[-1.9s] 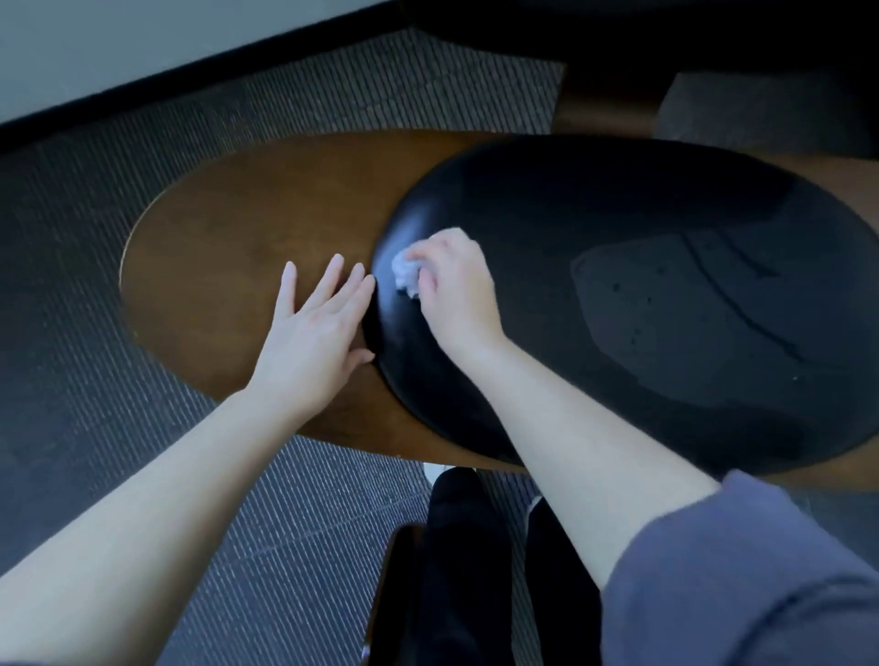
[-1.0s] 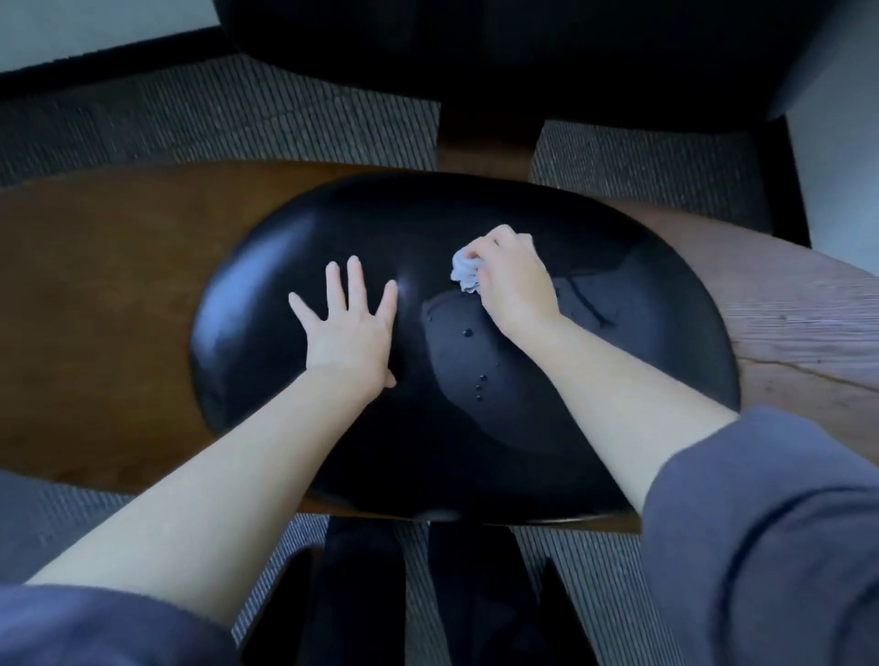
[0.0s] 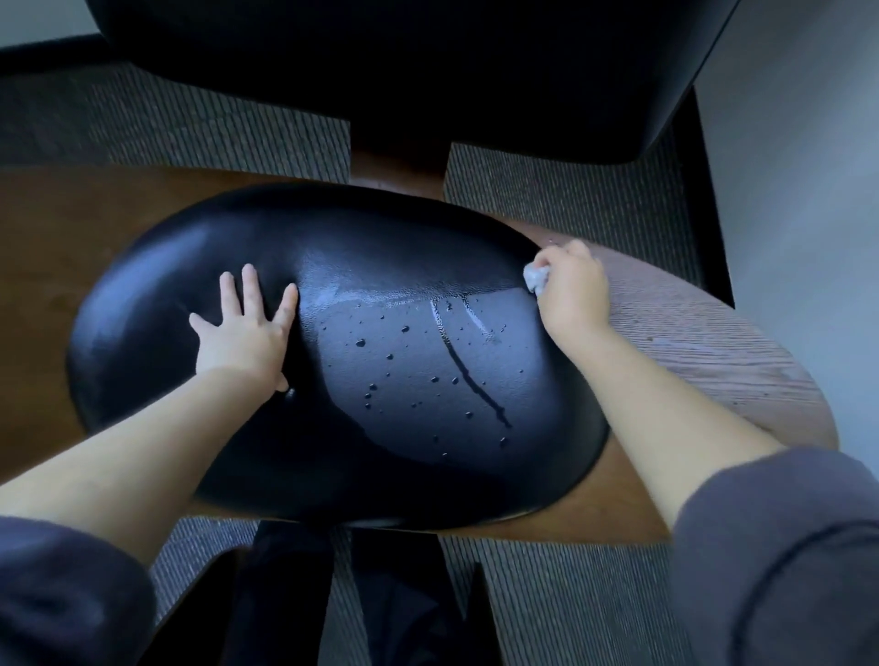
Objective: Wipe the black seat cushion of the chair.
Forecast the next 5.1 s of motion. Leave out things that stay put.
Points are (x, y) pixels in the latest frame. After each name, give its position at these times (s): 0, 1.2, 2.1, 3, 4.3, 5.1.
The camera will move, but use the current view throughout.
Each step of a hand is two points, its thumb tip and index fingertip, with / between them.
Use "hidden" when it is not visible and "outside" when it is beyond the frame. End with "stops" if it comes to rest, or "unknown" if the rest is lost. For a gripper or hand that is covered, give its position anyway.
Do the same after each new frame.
crumpled white tissue: (537, 277) (301, 342) (299, 289) (376, 335) (354, 477) (516, 488)
left hand: (286, 379)/(288, 277) (270, 390)/(237, 281) (270, 389)/(237, 282) (291, 419)/(284, 325) (309, 440)/(312, 355) (284, 444)/(303, 362)
right hand: (555, 280)/(537, 270) (327, 341)/(304, 339) (324, 296)/(299, 288) (403, 351)/(369, 348) (367, 490)/(355, 483) (533, 514)/(520, 489)

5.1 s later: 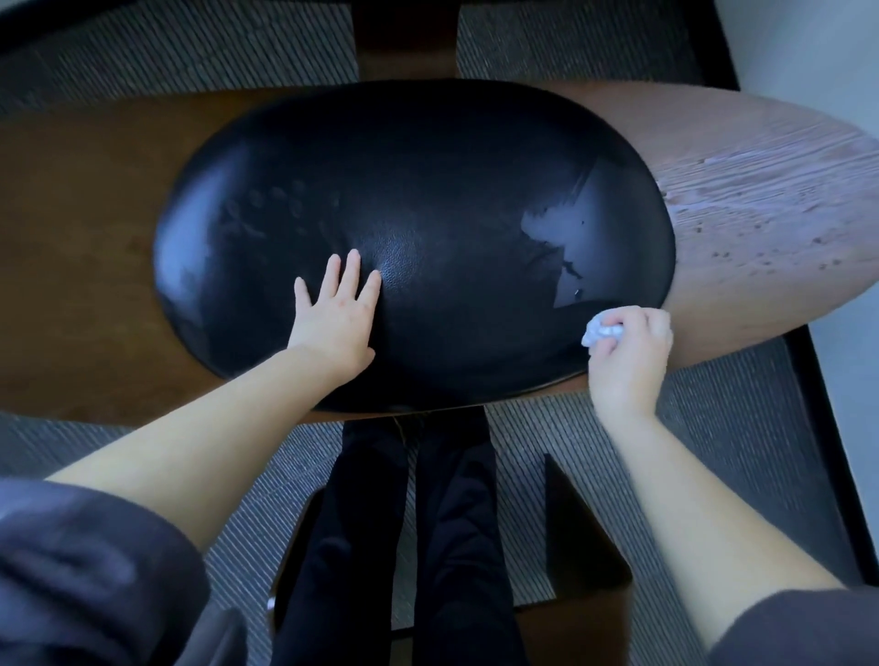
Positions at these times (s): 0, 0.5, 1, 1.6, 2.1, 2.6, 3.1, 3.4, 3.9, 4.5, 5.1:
crumpled white tissue: (600, 331) (505, 392) (408, 416) (512, 391) (612, 346) (662, 232) (617, 193) (607, 220) (572, 258) (545, 224) (580, 255)
left hand: (371, 344)/(371, 263) (411, 329)/(386, 264) (379, 337)/(384, 262) (374, 338)/(378, 267) (440, 321)/(425, 246) (465, 269)/(424, 196) (464, 272)/(422, 199) (463, 270)/(421, 195) (464, 269)/(423, 195) (458, 281)/(423, 200) (460, 323)/(433, 239)
right hand: (622, 349)/(604, 330) (513, 405)/(517, 389) (421, 420)/(428, 410) (519, 391)/(533, 376) (611, 361)/(619, 340) (676, 245)/(673, 223) (638, 195)/(624, 187) (633, 228)/(611, 225) (588, 259)/(577, 266) (564, 229)/(549, 234) (598, 268)/(580, 269)

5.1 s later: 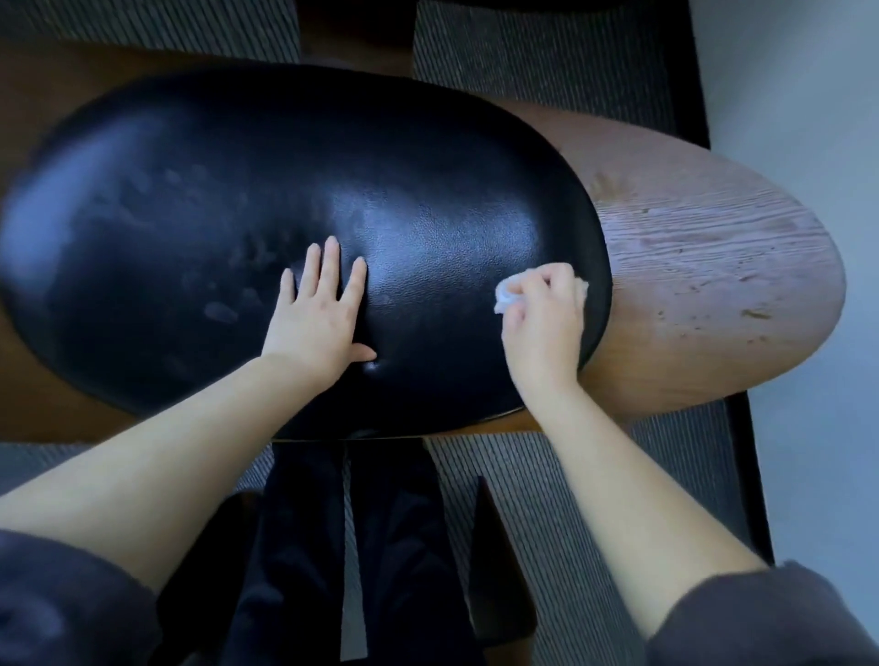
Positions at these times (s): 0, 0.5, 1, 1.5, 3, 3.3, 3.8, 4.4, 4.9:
crumpled white tissue: (511, 293) (512, 298) (500, 204) (467, 125) (428, 185) (388, 176) (389, 209) (204, 226) (487, 262)
left hand: (378, 348)/(357, 251) (368, 346)/(360, 250) (318, 249)/(279, 128) (290, 223)/(258, 119) (190, 248)/(164, 179) (185, 254)/(151, 177) (166, 278)/(95, 179) (166, 300)/(102, 166) (160, 330)/(111, 198)
right hand: (526, 310)/(510, 306) (529, 315)/(515, 299) (510, 220)/(510, 197) (484, 142)/(474, 119) (447, 200)/(423, 171) (403, 194)/(391, 167) (403, 215)/(385, 198) (229, 241)/(198, 215) (504, 276)/(490, 255)

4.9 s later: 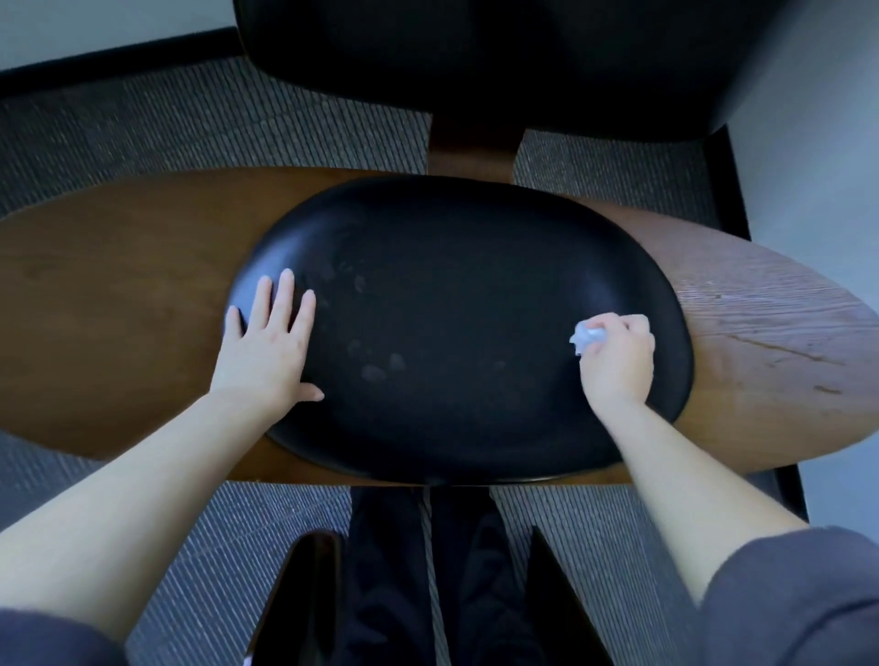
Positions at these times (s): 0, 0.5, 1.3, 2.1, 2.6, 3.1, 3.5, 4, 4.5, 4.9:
crumpled white tissue: (588, 336) (357, 367) (353, 364) (335, 381) (346, 200) (324, 410) (261, 295) (452, 447) (285, 422) (444, 479)
left hand: (328, 388)/(308, 285) (311, 407)/(295, 301) (304, 412)/(261, 301) (284, 392)/(246, 280) (261, 384)/(215, 287) (249, 397)/(214, 307) (260, 417)/(205, 336) (307, 464)/(253, 400) (326, 495)/(261, 459) (348, 501)/(285, 476)
right hand: (604, 349)/(590, 330) (378, 377)/(347, 368) (363, 378)/(349, 361) (363, 384)/(323, 385) (358, 190)/(341, 181) (355, 406)/(324, 416) (287, 294)/(248, 294) (472, 444)/(469, 458) (315, 406)/(282, 422) (452, 478)/(458, 481)

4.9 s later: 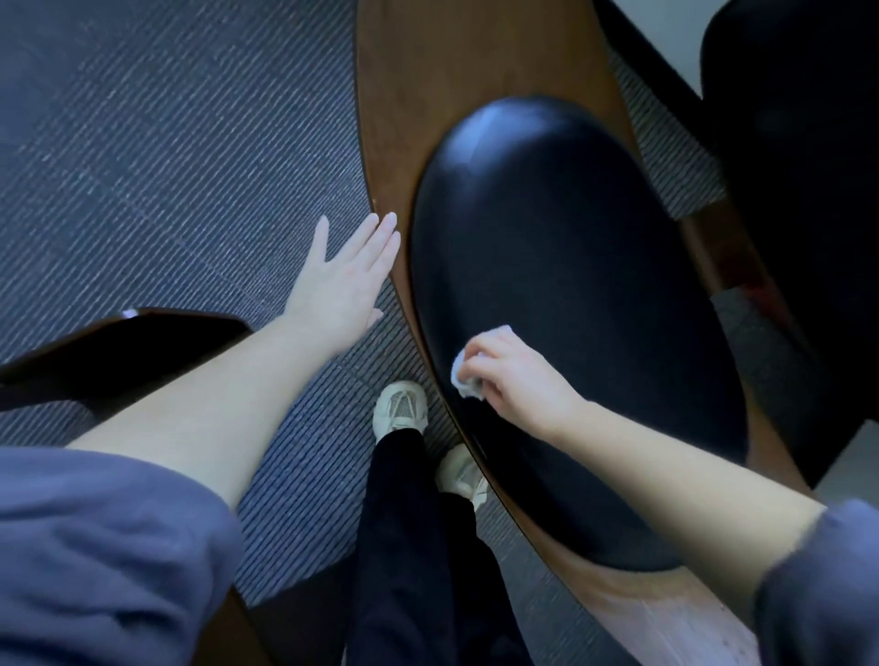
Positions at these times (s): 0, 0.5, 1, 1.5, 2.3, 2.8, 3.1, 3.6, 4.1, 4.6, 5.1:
crumpled white tissue: (468, 373) (505, 334) (466, 121) (531, 120) (601, 195) (693, 322) (640, 174) (741, 377) (772, 371) (676, 468) (627, 395)
left hand: (382, 303)/(390, 225) (420, 323)/(408, 245) (393, 259)/(415, 200) (424, 264)/(434, 190) (501, 324)/(543, 239) (535, 298)/(577, 225) (568, 285)/(609, 208) (569, 286)/(609, 209) (572, 379)/(606, 304) (563, 390)/(581, 335) (516, 434)/(508, 348)
right hand: (481, 377)/(470, 390) (533, 334)/(500, 326) (486, 127)/(466, 111) (555, 132)/(528, 115) (623, 205)/(602, 196) (717, 330)/(694, 316) (663, 181)/(639, 171) (759, 392)/(737, 375) (799, 389)/(770, 362) (693, 479)/(679, 470) (651, 404)/(631, 385)

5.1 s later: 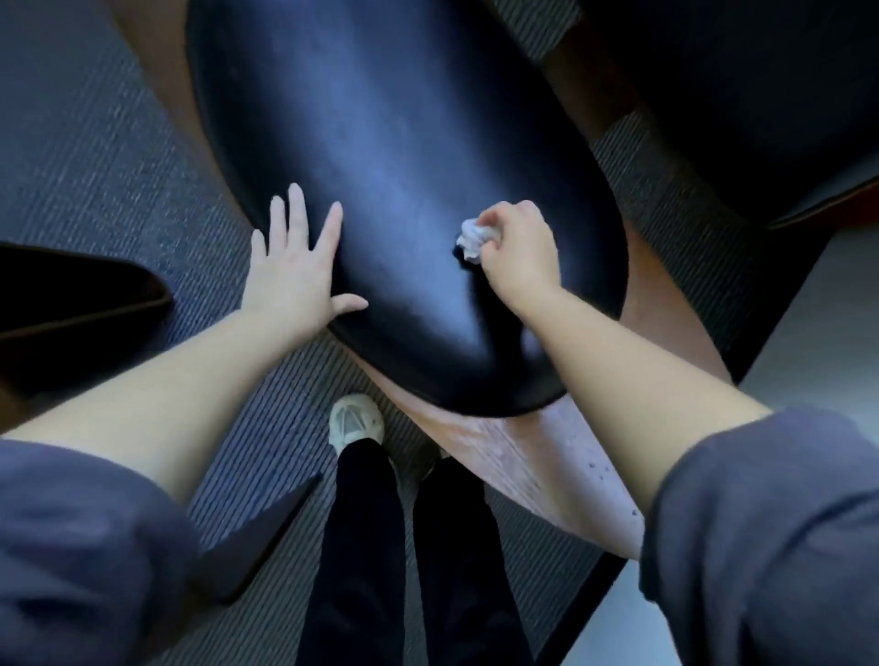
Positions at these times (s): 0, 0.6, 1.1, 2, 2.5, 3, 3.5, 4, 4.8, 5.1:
crumpled white tissue: (475, 239) (348, 167) (320, 273) (280, 146) (309, 56) (498, 294) (381, 95) (482, 152) (531, 246) (590, 335)
left hand: (364, 299)/(332, 205) (267, 294)/(258, 210) (219, 265)/(228, 192) (226, 204)/(203, 125) (320, 252)/(233, 119) (349, 259)/(349, 168) (402, 280)/(375, 172) (406, 281)/(378, 171) (406, 280)/(380, 171) (427, 292)/(422, 206)
right hand: (498, 242)/(480, 228) (373, 177)/(351, 153) (350, 275)/(319, 272) (315, 160)/(280, 153) (343, 65)/(312, 53) (527, 298)/(498, 298) (407, 101)/(385, 105) (509, 161)/(483, 167) (552, 246)/(530, 244) (613, 331)/(583, 329)

